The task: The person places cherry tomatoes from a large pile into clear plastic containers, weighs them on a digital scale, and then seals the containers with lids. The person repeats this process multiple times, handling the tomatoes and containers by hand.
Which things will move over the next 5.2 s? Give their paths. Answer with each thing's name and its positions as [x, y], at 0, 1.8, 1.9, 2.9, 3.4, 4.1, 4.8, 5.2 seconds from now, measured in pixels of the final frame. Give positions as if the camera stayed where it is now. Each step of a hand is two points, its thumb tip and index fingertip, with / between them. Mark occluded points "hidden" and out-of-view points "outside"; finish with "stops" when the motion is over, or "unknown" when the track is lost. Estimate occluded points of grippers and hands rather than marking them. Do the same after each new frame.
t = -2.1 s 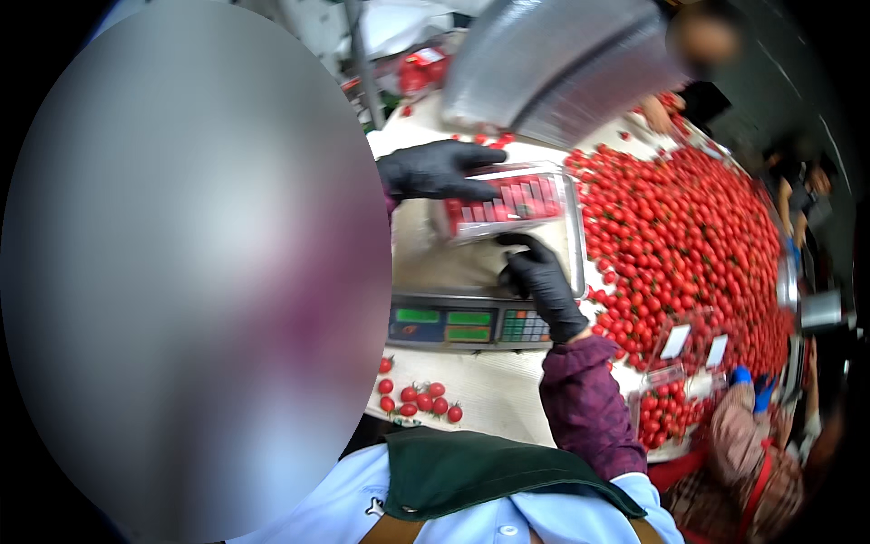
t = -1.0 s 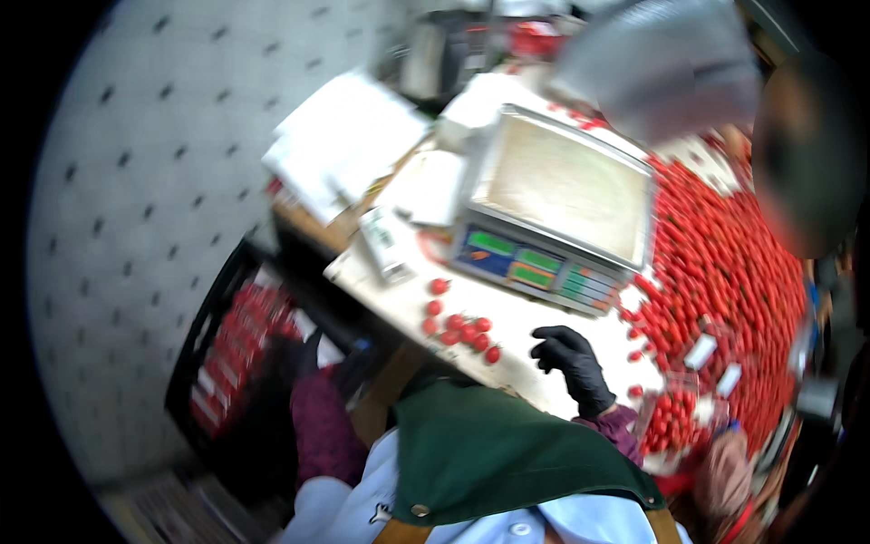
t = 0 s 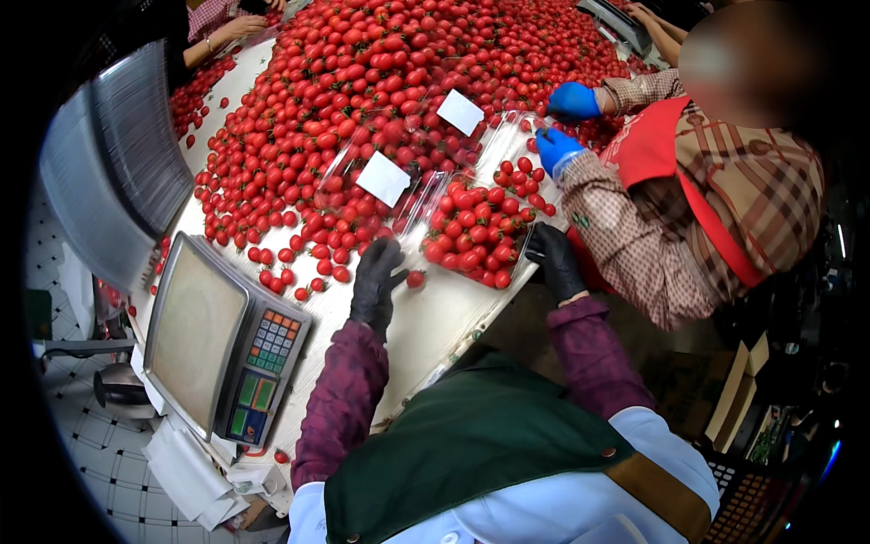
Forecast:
open clear clamshell container with white label: [449, 220] [141, 310] [141, 310] [166, 211] [357, 243] [371, 254] [326, 284] [291, 318]
batch of cherry tomatoes: [474, 234] [153, 308] [155, 307] [190, 341] [194, 329] stops
left hand: [388, 245]/[386, 236] [145, 357]/[145, 338] [145, 357]/[145, 340] [143, 362]/[150, 345] [192, 333]/[172, 313] [217, 390]/[192, 376] [216, 389]/[191, 382] [257, 470]/[241, 465]
right hand: [541, 227]/[533, 228] [141, 262]/[115, 243] [143, 262]/[115, 243] [151, 222]/[142, 166] [420, 292]/[421, 259] [420, 360]/[423, 335] [291, 246]/[279, 249] [316, 411]/[312, 409]

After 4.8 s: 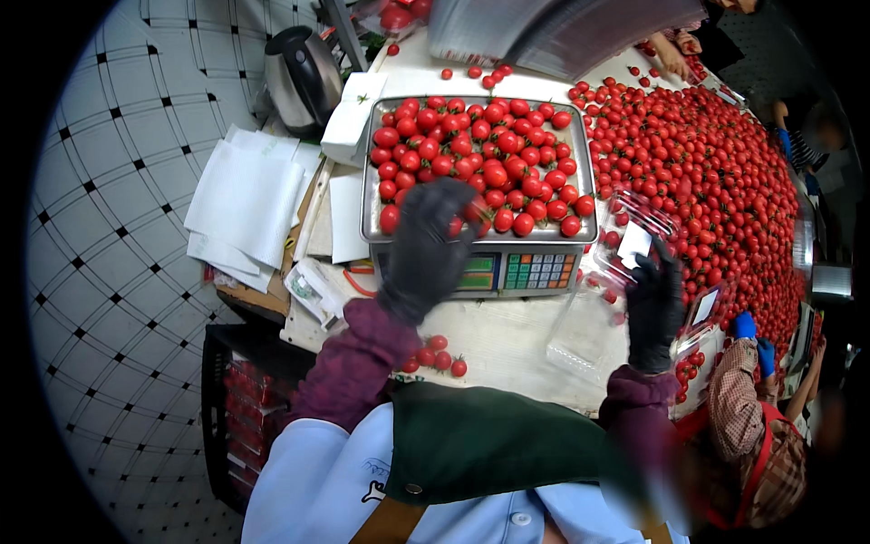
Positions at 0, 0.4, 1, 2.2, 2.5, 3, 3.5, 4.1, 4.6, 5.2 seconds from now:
left hand: [482, 239]/[488, 208] [349, 304]/[341, 281] [327, 230]/[333, 212] [415, 214]/[398, 191] [422, 223]/[395, 188] [421, 143]/[410, 97] [400, 133]/[400, 111] [415, 158]/[414, 132] [420, 316]/[434, 292] [406, 126]/[406, 101]
right hand: [660, 268]/[637, 247] [476, 338]/[467, 329] [431, 340]/[418, 316] [427, 211]/[427, 173] [426, 343]/[409, 323] [499, 186]/[516, 150] [452, 306]/[448, 273] [450, 347]/[431, 322] [490, 313]/[492, 290] [497, 228]/[510, 206]

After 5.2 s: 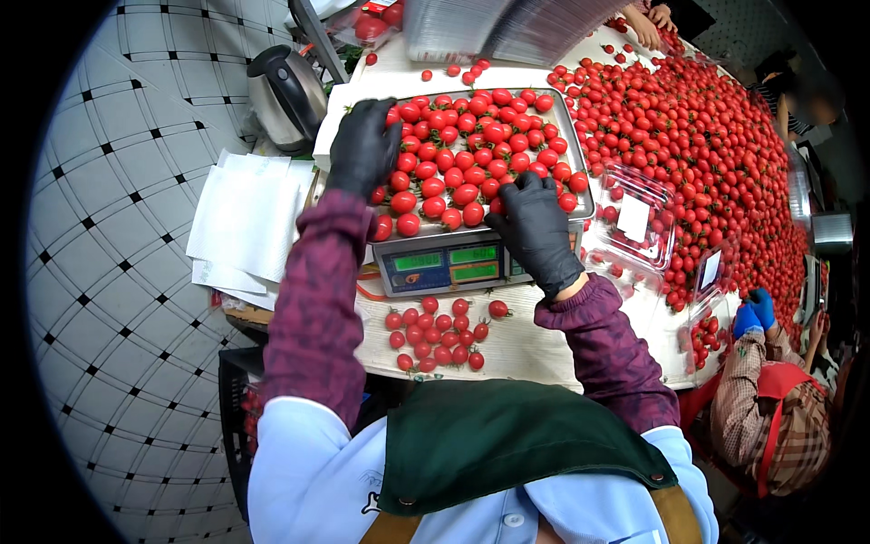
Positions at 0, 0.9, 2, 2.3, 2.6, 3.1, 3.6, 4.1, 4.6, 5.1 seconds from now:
open clear clamshell container with white label: [623, 269] [623, 269] [615, 276] [605, 289] [604, 290] [608, 289] [608, 289] [608, 289] [608, 289] [607, 302]
small white liner pad: [348, 226] [348, 226] [342, 213] [343, 207] [341, 223] [534, 311] [572, 324] [576, 328] [572, 356] [576, 349]
white paper liner sheet: hidden hidden hidden hidden hidden [374, 254] [374, 254] [374, 254] [374, 254] [345, 208]
left hand: [397, 129]/[394, 106] [426, 336]/[425, 311] [346, 232]/[343, 226] [349, 231]/[344, 224] [335, 230]/[330, 226] [527, 331]/[522, 327] [554, 331]/[551, 326] [546, 347]/[555, 339] [548, 378]/[563, 354] [352, 232]/[348, 224]
right hand: [497, 217]/[507, 194] [484, 351]/[475, 317] [627, 342]/[629, 353] [610, 354]/[610, 365] [614, 355]/[612, 363] [587, 362]/[613, 317] [571, 336]/[595, 286] [591, 338]/[607, 302] [590, 359]/[592, 340] [657, 314]/[656, 304]

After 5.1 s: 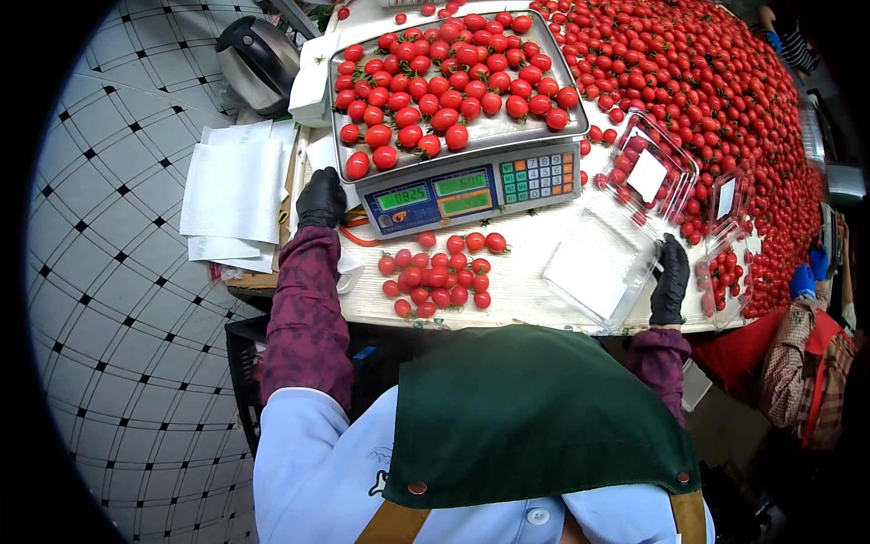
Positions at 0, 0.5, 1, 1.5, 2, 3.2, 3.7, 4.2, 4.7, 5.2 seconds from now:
white paper liner sheet: [326, 163] [327, 181] [611, 243] [593, 263] [620, 267] stops
handful of cherry tomatoes: hidden hidden hidden hidden [472, 114] [487, 107] [478, 114] [603, 253] [604, 257] [614, 250]
left hand: [337, 189]/[333, 181] [326, 218]/[325, 212] [587, 248]/[583, 244] [562, 276]/[570, 258] [411, 177]/[387, 162] [491, 136]/[460, 74] [487, 134]/[473, 88] [597, 270]/[601, 231] [576, 249]/[591, 225] [533, 305]/[515, 284]
right hand: [669, 243]/[667, 234] [654, 251]/[650, 246] [611, 262]/[637, 222] [600, 274]/[596, 245] [577, 167]/[592, 120] [517, 128]/[500, 87] [500, 124]/[488, 102] [617, 258]/[611, 246] [594, 289]/[602, 279] [586, 274]/[600, 274]

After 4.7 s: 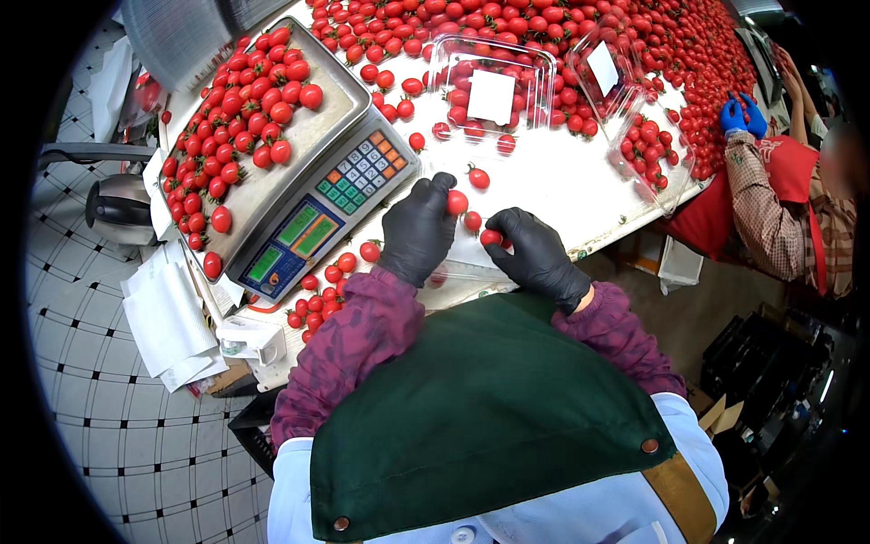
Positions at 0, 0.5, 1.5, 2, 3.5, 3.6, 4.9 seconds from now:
left hand: [450, 214]/[452, 182] [439, 288]/[413, 276] [458, 257]/[461, 229] [417, 212]/[411, 178] [461, 226]/[465, 212] [458, 228]/[462, 215] [265, 225]/[213, 199]
right hand: [490, 245]/[494, 230] [476, 232]/[493, 224] [496, 264]/[499, 245] [461, 198]/[467, 172] [528, 213]/[519, 193] [524, 219]/[517, 199] [310, 150]/[286, 99]

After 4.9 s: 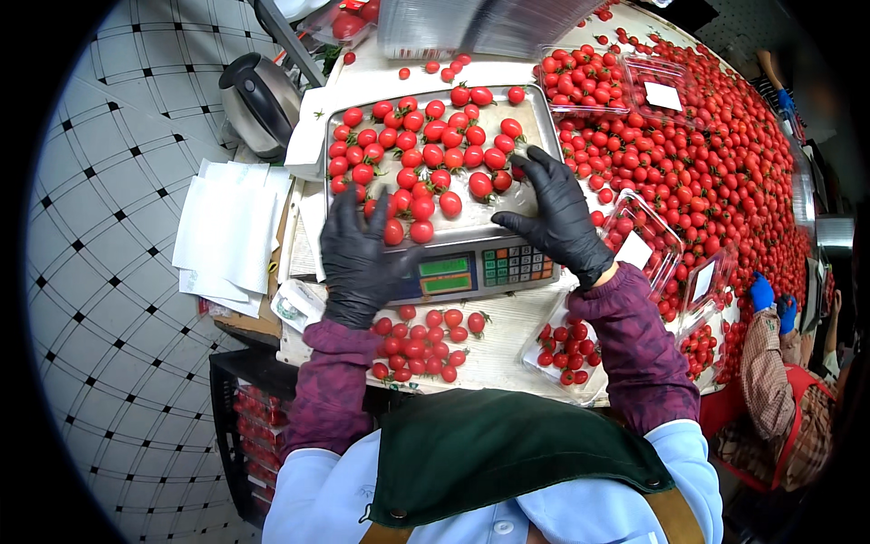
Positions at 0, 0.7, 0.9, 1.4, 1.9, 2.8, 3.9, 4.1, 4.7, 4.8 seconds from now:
handful of cherry tomatoes: [435, 201] [435, 205] [437, 203] [571, 301] [579, 327] [572, 332] stops
left hand: [413, 243]/[392, 189] [441, 234]/[420, 169] [445, 233]/[433, 177] [566, 324]/[577, 288] [569, 335]/[590, 305] [551, 381]/[566, 367] [565, 351]/[580, 346] [580, 353]/[599, 346] [431, 262]/[433, 243] [388, 228]/[385, 205]
right hand: [498, 218]/[510, 163] [449, 224]/[438, 160] [454, 207]/[442, 161] [584, 318]/[589, 271] [624, 348]/[630, 333] [607, 347]/[607, 333] [633, 422]/[636, 419] [651, 455]/[650, 451] [623, 302]/[623, 288] [585, 265]/[589, 242]

